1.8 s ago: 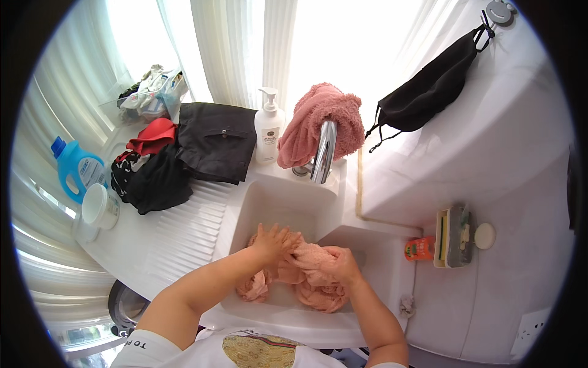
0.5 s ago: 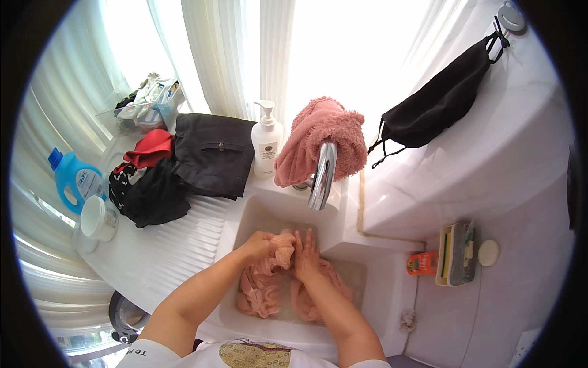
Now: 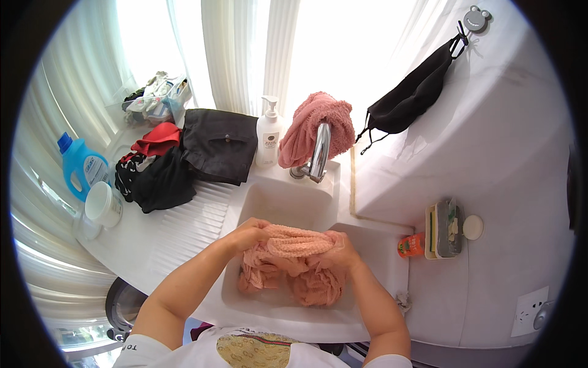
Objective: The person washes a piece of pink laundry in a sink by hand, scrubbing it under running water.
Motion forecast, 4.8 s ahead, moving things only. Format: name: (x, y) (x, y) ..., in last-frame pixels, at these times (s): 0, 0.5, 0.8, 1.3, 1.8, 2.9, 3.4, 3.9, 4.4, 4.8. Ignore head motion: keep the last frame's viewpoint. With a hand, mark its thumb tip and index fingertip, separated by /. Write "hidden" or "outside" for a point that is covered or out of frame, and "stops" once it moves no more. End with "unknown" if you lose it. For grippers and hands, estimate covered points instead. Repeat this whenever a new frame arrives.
peach-pink textured towel: (294, 258) (308, 241) (290, 256) (290, 263) (294, 257) (296, 243) (215, 247) (215, 250) (236, 242) (274, 249)
left hand: (265, 241)/(278, 235) (277, 214)/(293, 203) (270, 231)/(280, 221) (278, 246)/(277, 234) (272, 265)/(269, 225) (275, 225)/(275, 210) (198, 243)/(198, 203) (215, 264)/(206, 210) (205, 222)/(245, 256) (265, 226)/(276, 227)
right hand: (313, 257)/(312, 241) (335, 247)/(338, 215) (301, 247)/(310, 229) (283, 247)/(291, 228) (305, 242)/(299, 228) (323, 260)/(317, 226) (218, 262)/(230, 213) (206, 267)/(219, 228) (239, 237)/(238, 217) (278, 263)/(291, 240)

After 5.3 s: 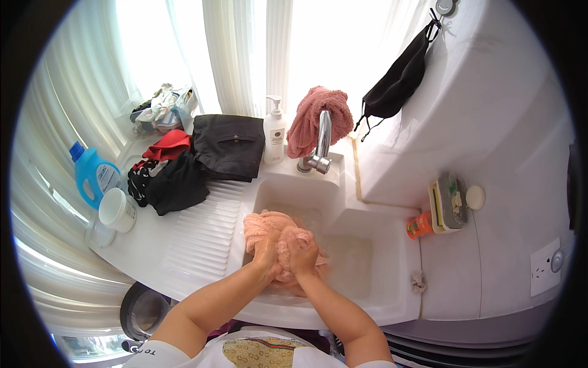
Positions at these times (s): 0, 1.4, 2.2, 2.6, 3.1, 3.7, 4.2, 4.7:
peach-pink textured towel: (282, 244) (262, 244) (265, 243) (257, 250) (207, 238) (234, 250) (241, 244) (237, 251)
left hand: (278, 230)/(283, 228) (234, 244)/(228, 231) (235, 231)/(231, 228) (226, 237)/(220, 231) (171, 246)/(173, 238) (238, 269)/(236, 222) (245, 256)/(244, 226) (246, 247)/(244, 229)
right hand: (288, 234)/(294, 232) (222, 261)/(234, 243) (226, 255)/(236, 237) (271, 258)/(274, 232) (223, 216)/(233, 212) (239, 277)/(244, 231) (240, 247)/(244, 228) (247, 242)/(248, 227)

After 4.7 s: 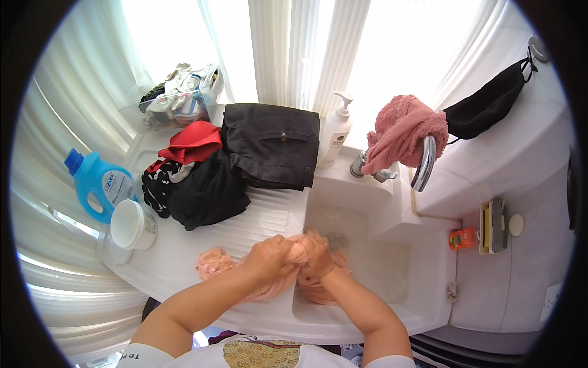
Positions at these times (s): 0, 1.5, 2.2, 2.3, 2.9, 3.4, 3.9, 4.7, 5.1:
peach-pink textured towel: (285, 269) (254, 266) (263, 279) (265, 278) (265, 275) (270, 267) (281, 265) (289, 263) (282, 259)
left hand: (295, 264)/(293, 245) (236, 269)/(225, 244) (283, 269)/(279, 237) (281, 263)/(279, 239) (278, 251)/(278, 236) (279, 271)/(280, 246) (318, 248)/(323, 218) (346, 275)/(340, 270) (339, 242)/(348, 243)
right hand: (295, 257)/(296, 241) (283, 264)/(297, 220) (278, 265)/(282, 240) (280, 262)/(283, 238) (284, 262)/(287, 229) (302, 258)/(314, 232) (340, 245)/(346, 218) (371, 240)/(366, 232) (347, 255)/(348, 248)

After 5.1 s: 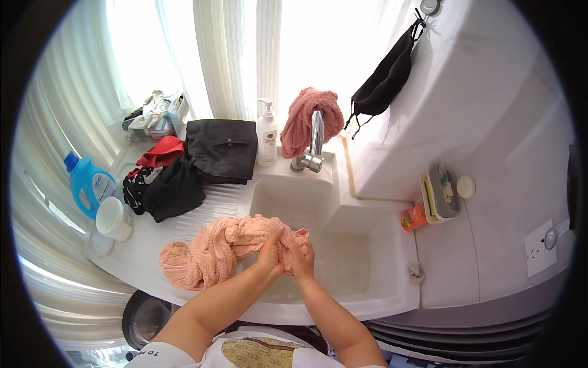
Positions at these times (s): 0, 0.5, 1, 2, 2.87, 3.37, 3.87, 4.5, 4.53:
peach-pink textured towel: (231, 245) (230, 246) (227, 245) (226, 248) (233, 238) (225, 253) (216, 248) stops
left hand: (280, 226)/(290, 229) (278, 235)/(280, 234) (274, 231)/(281, 229) (293, 240)/(287, 236) (266, 255)/(266, 225) (250, 223)/(262, 208) (265, 220)/(260, 225) (268, 242)/(263, 231) (269, 247)/(266, 231)
right hand: (290, 238)/(293, 234) (288, 239)/(293, 238) (302, 229)/(293, 228) (299, 233)/(289, 236) (313, 208)/(303, 210) (261, 224)/(259, 207) (272, 227)/(267, 228) (280, 220)/(260, 224) (280, 222)/(259, 225)

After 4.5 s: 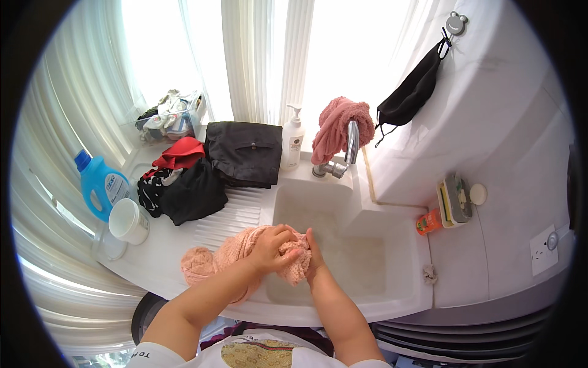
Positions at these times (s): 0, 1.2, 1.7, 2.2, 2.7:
peach-pink textured towel: (241, 252) (252, 273) (238, 259) (233, 273) (239, 269)
left hand: (299, 252)/(295, 236) (282, 232)/(272, 240) (234, 271)/(218, 236) (238, 241)/(230, 236) (249, 233)/(238, 238)
right hand: (307, 227)/(285, 230) (287, 239)/(285, 246) (266, 236)/(264, 214) (238, 244)/(242, 237) (254, 232)/(256, 234)

